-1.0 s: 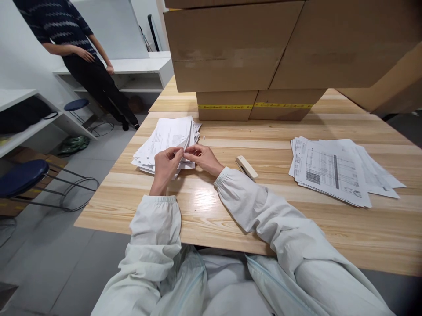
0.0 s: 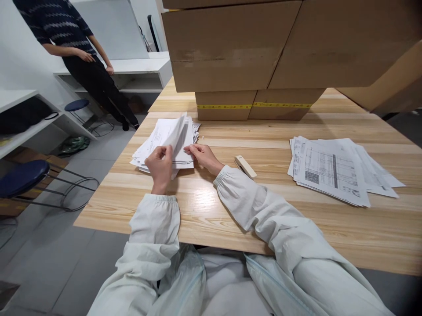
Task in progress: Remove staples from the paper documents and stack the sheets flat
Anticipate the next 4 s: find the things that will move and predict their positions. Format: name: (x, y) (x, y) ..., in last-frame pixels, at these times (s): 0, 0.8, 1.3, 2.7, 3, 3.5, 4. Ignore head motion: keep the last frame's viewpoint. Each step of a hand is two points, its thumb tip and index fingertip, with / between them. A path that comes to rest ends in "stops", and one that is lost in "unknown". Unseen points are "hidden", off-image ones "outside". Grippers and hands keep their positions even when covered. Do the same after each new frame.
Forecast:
paper set printed with a table: (173, 139) (262, 172) (274, 181) (281, 192) (284, 188) (290, 232) (291, 214)
left hand: (169, 147)/(172, 152) (218, 189)/(206, 166) (221, 172)/(220, 180) (247, 180)/(246, 179) (250, 181)/(249, 183) (257, 210)/(244, 191) (258, 203)/(261, 197)
right hand: (185, 144)/(184, 152) (276, 178)/(265, 173) (309, 180)/(299, 186) (282, 189)/(286, 186) (278, 192)/(281, 187) (296, 207)/(293, 220) (292, 190)/(290, 200)

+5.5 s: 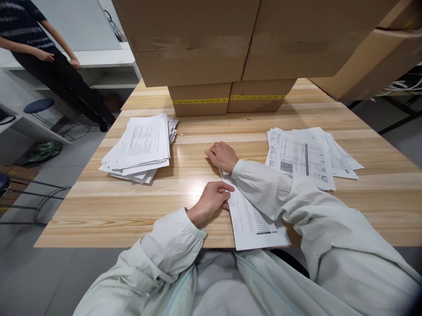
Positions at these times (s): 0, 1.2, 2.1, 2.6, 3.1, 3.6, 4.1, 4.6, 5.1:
paper set printed with a table: (254, 218) (259, 223) (307, 158) (297, 161) stops
left hand: (232, 196)/(234, 191) (241, 206)/(242, 201) (159, 157)/(156, 147) (157, 161)/(152, 149) (153, 157)/(151, 151) (157, 161)/(149, 147) (133, 150)/(133, 152) (147, 154)/(150, 156) (147, 152)/(151, 153)

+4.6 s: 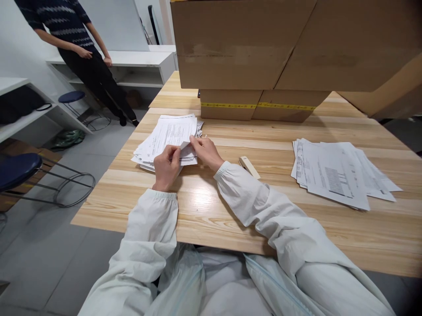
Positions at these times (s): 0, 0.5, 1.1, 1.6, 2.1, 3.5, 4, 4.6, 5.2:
left hand: (179, 150)/(181, 152) (181, 148)/(182, 150) (188, 153)/(182, 150) (188, 154)/(181, 149) (186, 154)/(181, 150) (182, 146)/(179, 150) (183, 145)/(180, 150) (183, 146)/(180, 149) (174, 144)/(171, 149)
right hand: (189, 136)/(191, 151) (188, 137)/(193, 151) (185, 144)/(188, 151) (186, 146)/(188, 152) (187, 146)/(187, 151) (183, 157)/(183, 148) (183, 157)/(183, 148) (184, 159)/(183, 148) (188, 147)/(189, 150)

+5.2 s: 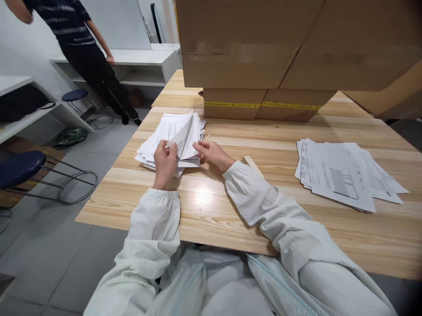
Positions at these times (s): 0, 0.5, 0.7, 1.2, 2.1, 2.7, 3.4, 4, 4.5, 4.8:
paper set printed with text: (181, 136) (173, 134) (180, 135) (178, 135) (216, 147) (320, 198) (305, 206) (307, 218) (294, 236) (291, 223)
left hand: (177, 143)/(174, 148) (164, 145)/(156, 140) (172, 148)/(175, 142) (185, 151)/(184, 149) (223, 189)/(229, 192) (268, 198)/(265, 193) (266, 210)/(269, 203) (272, 224)/(278, 218) (267, 224)/(264, 205) (267, 213)/(271, 209)
right hand: (191, 146)/(192, 149) (196, 152)/(194, 145) (192, 142)/(194, 141) (187, 136)/(191, 141) (226, 139)/(214, 152) (315, 209)/(308, 198) (302, 209)/(295, 201) (317, 218)/(313, 210) (301, 204)/(296, 203) (287, 190)/(287, 189)

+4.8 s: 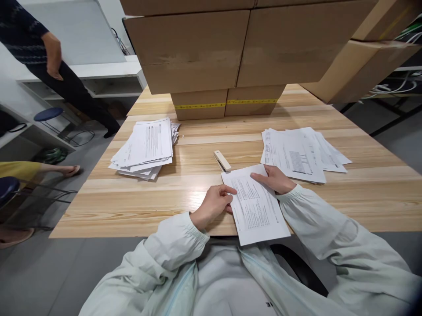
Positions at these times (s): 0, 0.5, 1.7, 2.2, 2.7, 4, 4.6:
cream stapler: (223, 161) (223, 161) (213, 163) (214, 164) hidden (214, 162) (214, 162)
paper set printed with text: (255, 204) (260, 201) (223, 207) (223, 210) (224, 211) (250, 195) (290, 155)
left hand: (233, 198)/(237, 194) (238, 196)/(242, 191) (207, 189)/(212, 186) (207, 190)/(212, 190) (206, 190)/(212, 190) (220, 192)/(227, 194) (165, 159)/(159, 150)
right hand: (249, 176)/(252, 175) (251, 173)/(255, 173) (208, 153)/(208, 160) (204, 155)/(209, 164) (202, 155)/(203, 161) (270, 193)/(263, 193) (247, 162)/(244, 160)

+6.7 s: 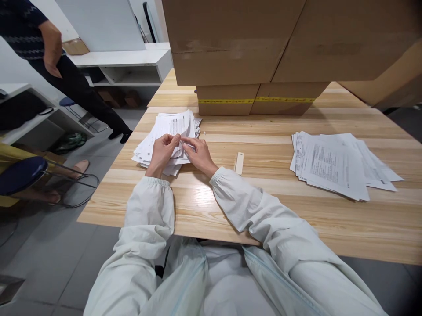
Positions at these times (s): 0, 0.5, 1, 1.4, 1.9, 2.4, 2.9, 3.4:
left hand: (180, 136)/(178, 144) (183, 140)/(179, 142) (183, 141)/(180, 143) (183, 149)/(180, 147) (177, 145)/(171, 147) (167, 143)/(168, 133) (186, 153)/(183, 142) (186, 153)/(181, 141)
right hand: (184, 145)/(179, 140) (187, 140)/(182, 141) (181, 141)/(184, 140) (182, 143)/(183, 141) (189, 141)/(185, 141) (195, 147)/(192, 143) (192, 144)/(191, 139) (191, 149)/(188, 142)

